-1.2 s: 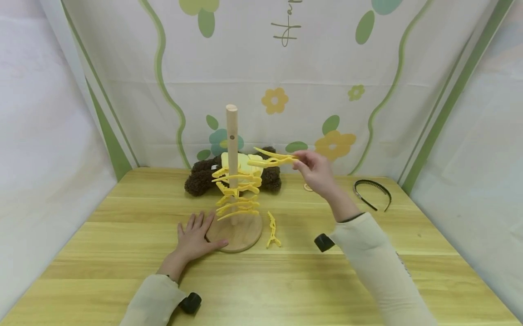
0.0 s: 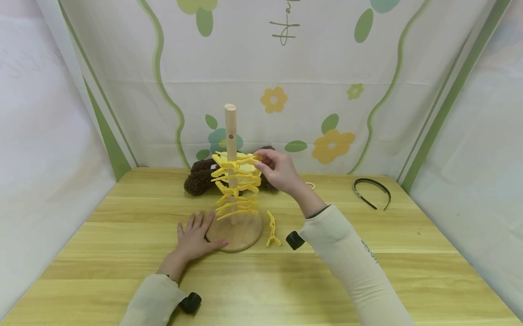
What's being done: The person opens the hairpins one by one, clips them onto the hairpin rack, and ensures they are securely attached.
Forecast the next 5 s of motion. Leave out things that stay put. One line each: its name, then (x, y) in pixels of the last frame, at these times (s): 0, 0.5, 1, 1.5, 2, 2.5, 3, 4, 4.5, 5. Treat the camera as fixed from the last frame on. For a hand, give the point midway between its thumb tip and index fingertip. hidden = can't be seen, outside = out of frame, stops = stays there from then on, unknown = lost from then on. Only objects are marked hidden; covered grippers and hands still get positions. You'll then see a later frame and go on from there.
yellow hair clip: (272, 230) (272, 230) (272, 230) (272, 230) (273, 229) (273, 227) (279, 224) (289, 219) (304, 197) (296, 153)
right hand: (253, 161) (255, 159) (278, 188) (280, 219) (275, 236) (277, 238) (288, 231) (298, 227) (317, 200) (313, 157)

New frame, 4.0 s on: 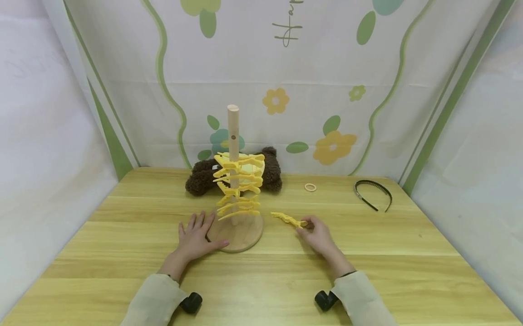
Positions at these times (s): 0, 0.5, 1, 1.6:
yellow hair clip: (290, 220) (305, 198) (297, 154) hidden
right hand: (299, 228) (318, 201) (315, 158) unknown

